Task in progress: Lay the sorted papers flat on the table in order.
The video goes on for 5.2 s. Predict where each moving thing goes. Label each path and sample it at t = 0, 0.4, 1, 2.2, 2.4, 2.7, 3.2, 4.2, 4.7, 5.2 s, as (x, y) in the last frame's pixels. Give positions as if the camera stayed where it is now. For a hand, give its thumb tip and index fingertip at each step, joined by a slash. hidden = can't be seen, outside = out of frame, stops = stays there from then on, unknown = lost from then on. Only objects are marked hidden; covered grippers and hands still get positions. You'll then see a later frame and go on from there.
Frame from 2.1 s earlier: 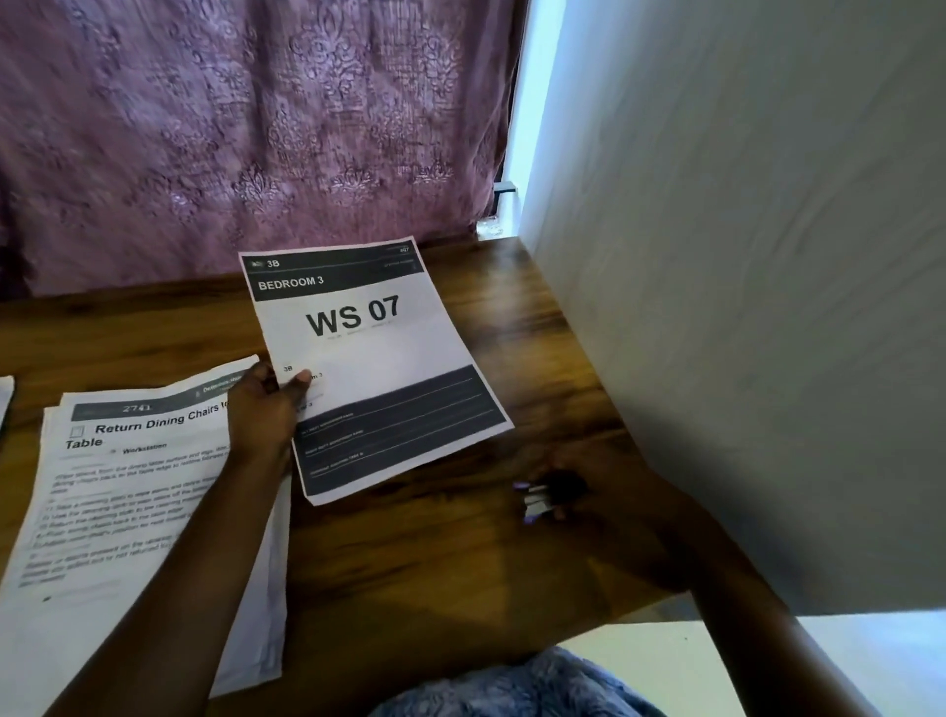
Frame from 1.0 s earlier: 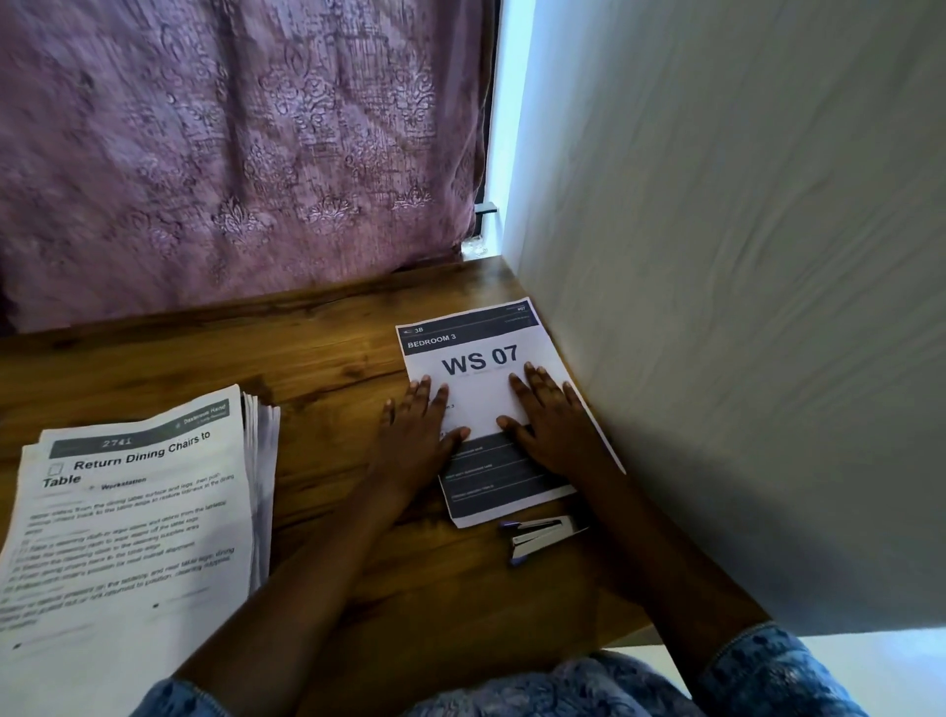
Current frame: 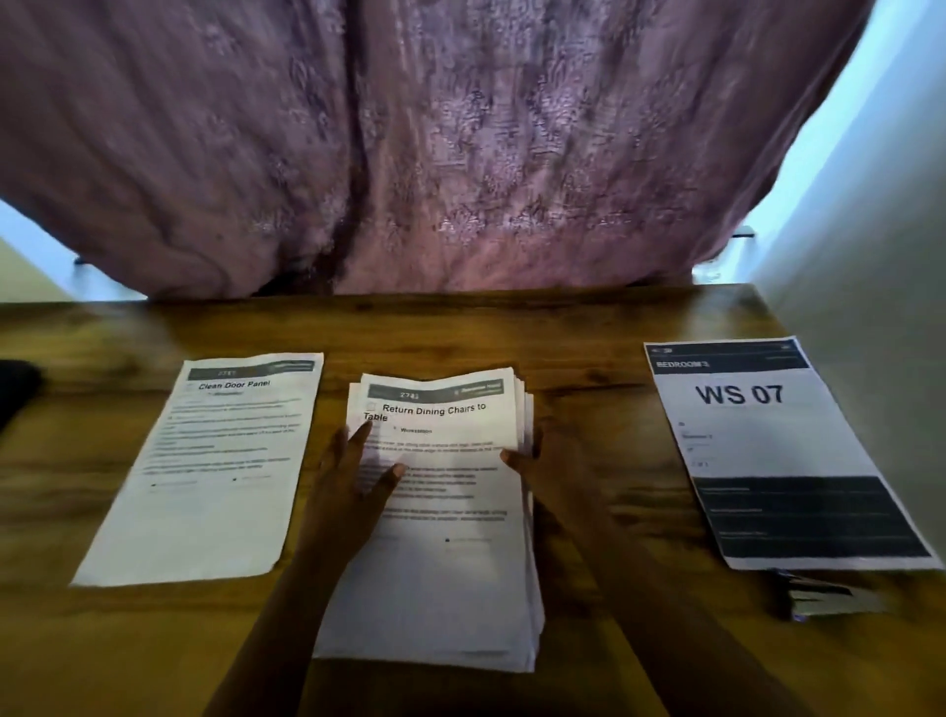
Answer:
Return Dining Chairs sheet: (435, 510) (423, 508) (454, 460) (248, 466) (253, 469) (228, 472) stops
Charging Small Items sheet: hidden hidden (187, 500) (187, 500) (187, 500) (187, 500) (344, 485) (619, 457) (603, 457) (607, 457)
stack of printed papers: (438, 520) (418, 521) (404, 500) stops
left hand: (402, 466)/(364, 419) (374, 464)/(352, 423) (354, 445)/(338, 400) (173, 468)/(163, 441) (186, 460)/(166, 432) (329, 437)/(314, 398) (378, 462)/(364, 418) (559, 470)/(553, 422) (580, 479)/(557, 414) (643, 483)/(619, 412)
right hand: (503, 448)/(520, 436) (483, 453)/(505, 436) (514, 394)/(511, 401) (263, 447)/(302, 396) (261, 441)/(288, 394) (421, 406)/(435, 387) (493, 434)/(505, 444) (674, 409)/(675, 403) (604, 424)/(661, 379) (680, 411)/(703, 381)

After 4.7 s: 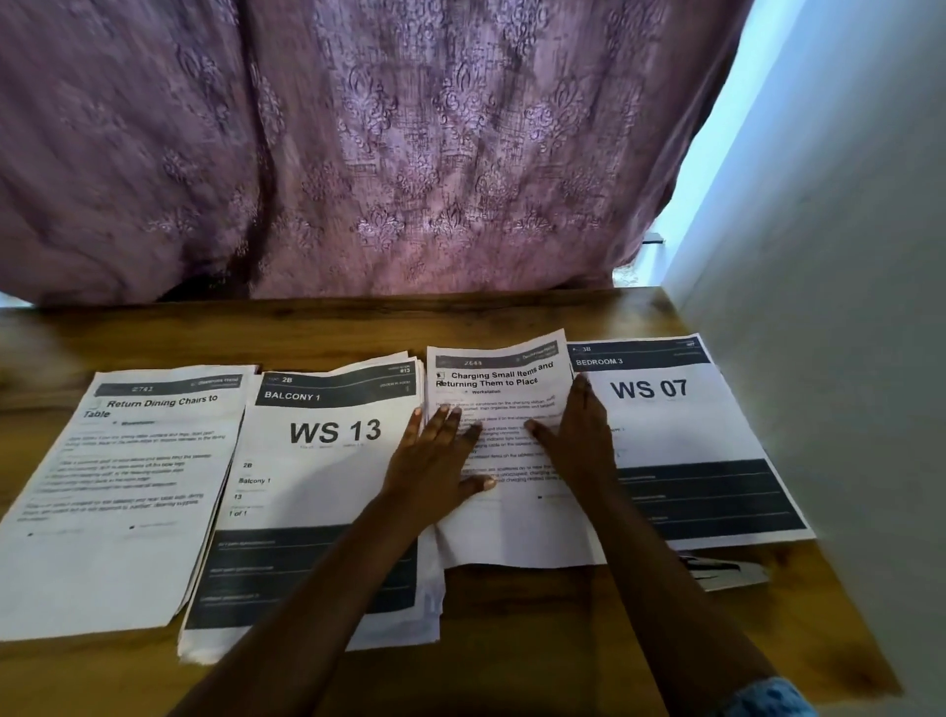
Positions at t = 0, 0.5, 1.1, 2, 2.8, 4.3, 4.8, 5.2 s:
WS 07 sheet: (677, 433) (678, 433) (673, 433) (634, 433) (634, 433) hidden hidden hidden
WS 13 sheet: (313, 488) (313, 488) (313, 488) (303, 485) (434, 417) (676, 429) (656, 423) (656, 423)
Mirror Cleaning sheet: hidden hidden hidden hidden (311, 504) (311, 504) (311, 504) (327, 492)
left hand: (499, 476)/(480, 412) (561, 476)/(540, 408) (548, 479)/(524, 409) (248, 457)/(227, 418) (373, 403)/(344, 351) (549, 410)/(531, 373) (316, 460)/(306, 426) (310, 469)/(306, 434)
right hand: (526, 420)/(579, 375) (597, 405)/(618, 376) (590, 406)/(614, 376) (391, 424)/(428, 414) (513, 374)/(513, 375) (595, 384)/(617, 364) (405, 419)/(424, 420) (394, 430)/(413, 432)

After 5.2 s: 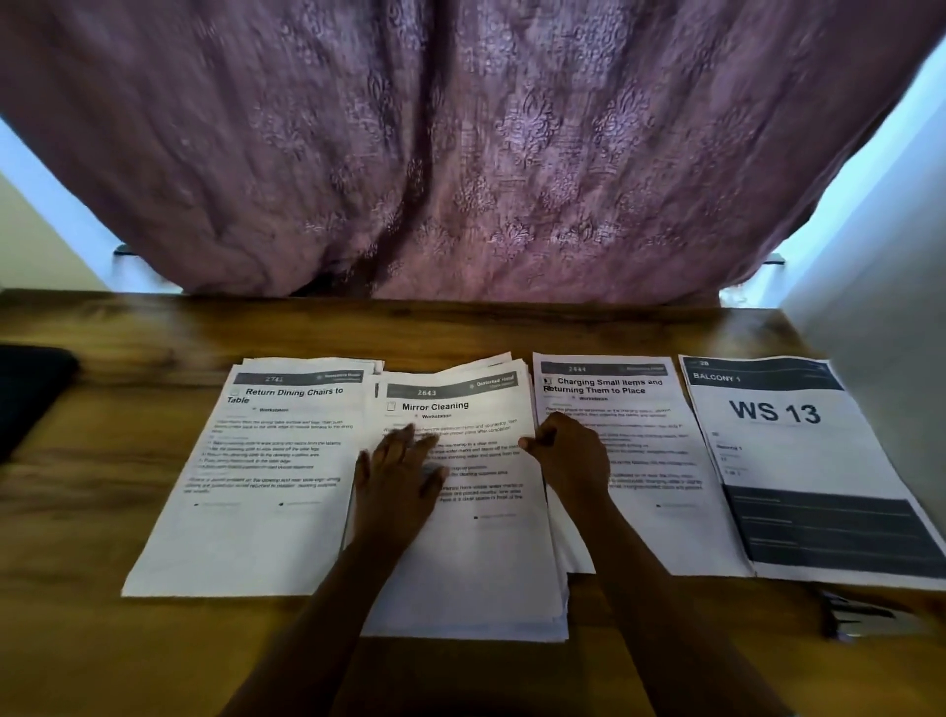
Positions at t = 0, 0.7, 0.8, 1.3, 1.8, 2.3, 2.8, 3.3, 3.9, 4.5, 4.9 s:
Mirror Cleaning sheet: (460, 491) (403, 424) (345, 425) (260, 470) (248, 473) (248, 473) (248, 473) (248, 473) hidden hidden hidden
Bathroom Counter Cleaning sheet: hidden hidden (437, 502) (437, 502) (437, 502) (448, 495) (483, 453) (272, 440) (269, 473) (257, 472) (257, 472)
left hand: (444, 468)/(433, 433) (333, 430)/(306, 394) (275, 428)/(260, 406) (203, 465)/(186, 445) (333, 461)/(320, 426) (407, 483)/(400, 444) (396, 459)/(401, 438) (208, 439)/(197, 448) (244, 470)/(211, 433) (386, 482)/(378, 439) (387, 493)/(383, 460)
right hand: (519, 437)/(538, 441) (494, 374)/(491, 370) (432, 380)/(433, 377) (341, 417)/(352, 396) (423, 426)/(432, 418) (515, 439)/(534, 443) (560, 403)/(558, 412) (355, 392)/(369, 394) (295, 453)/(309, 418) (513, 436)/(550, 426) (511, 451)/(541, 449)

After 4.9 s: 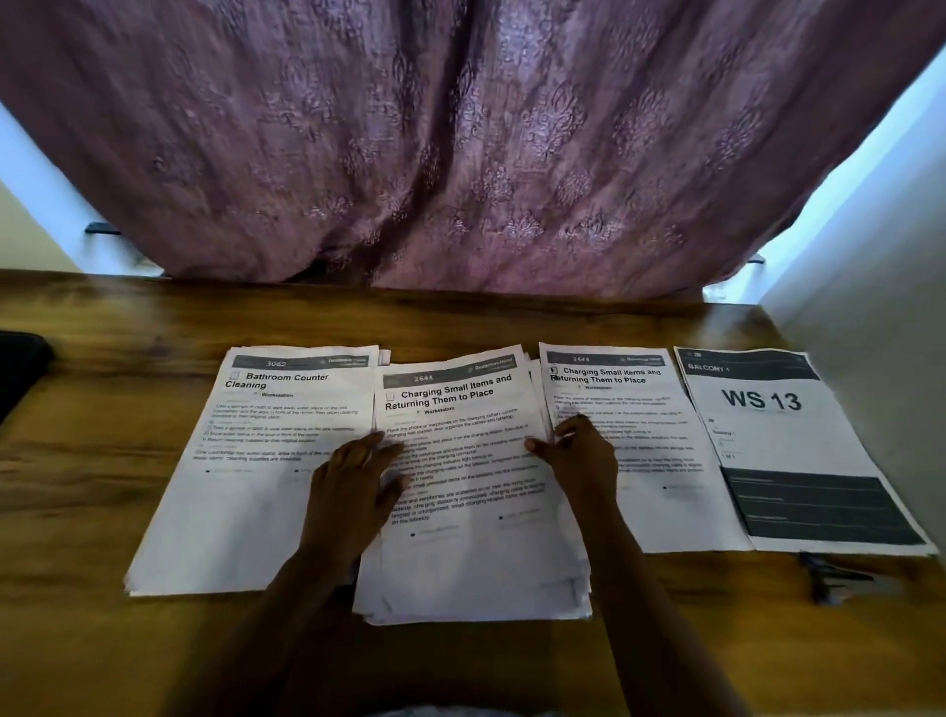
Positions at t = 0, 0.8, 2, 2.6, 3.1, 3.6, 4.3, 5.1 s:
Charging Small Items sheet: (473, 473) (618, 431) (633, 446) stops
Shoe Rack Organization sheet: hidden (473, 480) (473, 480) (475, 483) (478, 476) (464, 483) (114, 572) (93, 587)
stack of printed papers: (473, 491) (473, 491) (473, 491) (473, 495) (472, 491) (467, 492) (182, 564) (194, 573)
left hand: (404, 482)/(398, 449) (528, 449)/(515, 415) (587, 473)/(574, 437) (463, 499)/(448, 470) (468, 498)/(455, 466) (401, 457)/(336, 397) (129, 554)/(141, 534) (146, 535)/(108, 483)
right hand: (527, 439)/(556, 436) (695, 405)/(691, 414) (638, 436)/(656, 402) (474, 375)/(494, 346) (479, 384)/(488, 375) (497, 371)/(476, 350) (276, 401)/(297, 379) (282, 461)/(316, 471)

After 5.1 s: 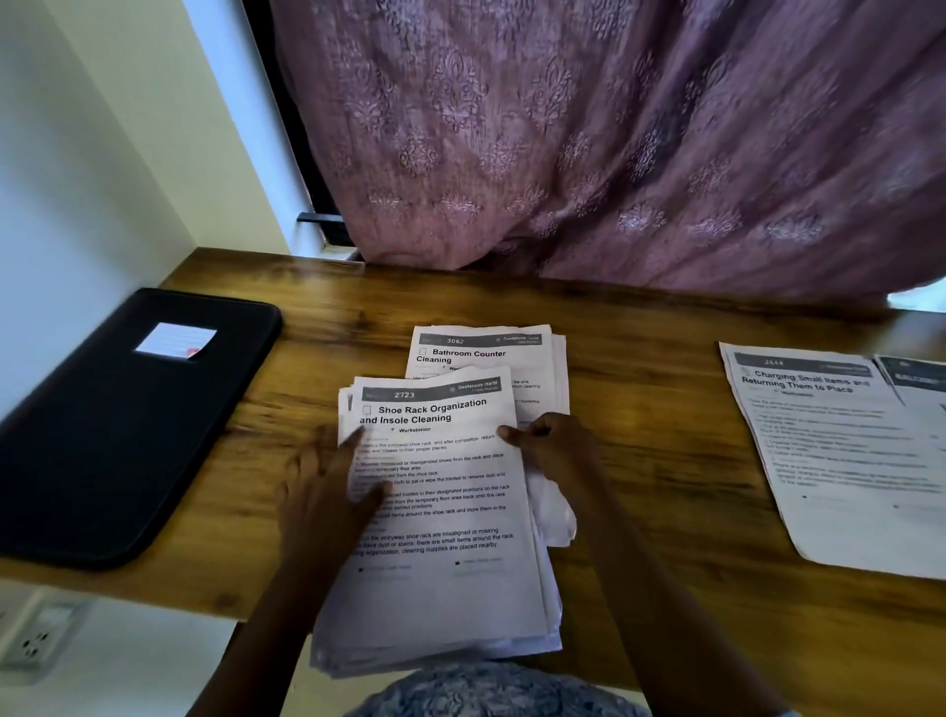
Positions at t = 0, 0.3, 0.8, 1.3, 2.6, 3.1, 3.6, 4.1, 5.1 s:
Shoe Rack Organization sheet: (436, 506) (460, 499) (618, 440) (634, 437) (664, 380) stops
Place Eggs into Egg Holder sheet: hidden hidden (428, 497) (428, 497) (449, 505) (600, 468) (636, 485) (592, 406) (301, 421)
WS 14 sheet: hidden hidden hidden hidden hidden hidden (537, 544) (631, 487) (631, 487)
stack of printed papers: (436, 517) (438, 521) (429, 511) (429, 511) (449, 516) (601, 491) (628, 512) (624, 484) (624, 484)
left hand: (389, 479)/(353, 432) (415, 479)/(388, 447) (556, 455)/(538, 407) (639, 474)/(618, 415) (374, 476)/(359, 446) (517, 445)/(502, 397) (559, 457)/(530, 418) (511, 410)/(506, 378) (333, 422)/(302, 386)
right hand: (498, 429)/(526, 441) (510, 429)/(523, 443) (666, 388)/(670, 383) (640, 421)/(648, 387) (484, 451)/(492, 423) (630, 423)/(632, 387) (697, 426)/(699, 439) (655, 331)/(650, 352) (407, 392)/(429, 362)

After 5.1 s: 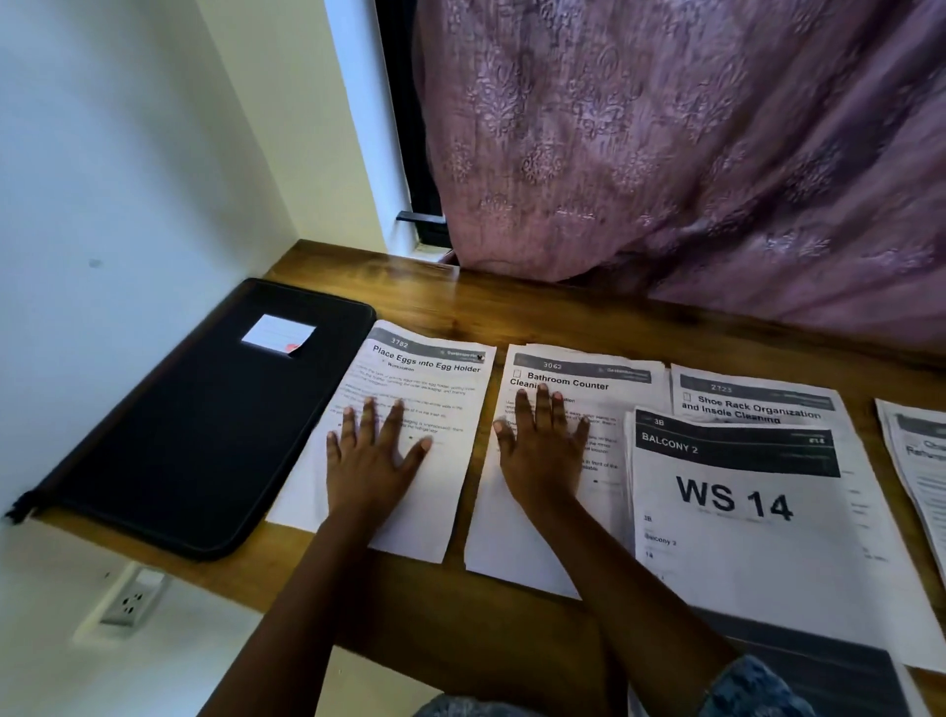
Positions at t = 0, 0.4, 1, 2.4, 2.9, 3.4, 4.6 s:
WS 14 sheet: (754, 562) (754, 562) (739, 572) outside outside outside outside
stack of printed papers: (754, 577) (754, 577) (754, 577) (754, 577) (754, 577) (754, 577) (755, 609)
left hand: (423, 439)/(393, 395) (439, 437)/(409, 392) (686, 521)/(679, 479) outside outside outside (751, 563)/(717, 507)
right hand: (502, 417)/(525, 385) (510, 417)/(536, 383) (800, 512)/(872, 497) outside outside outside (788, 514)/(818, 455)

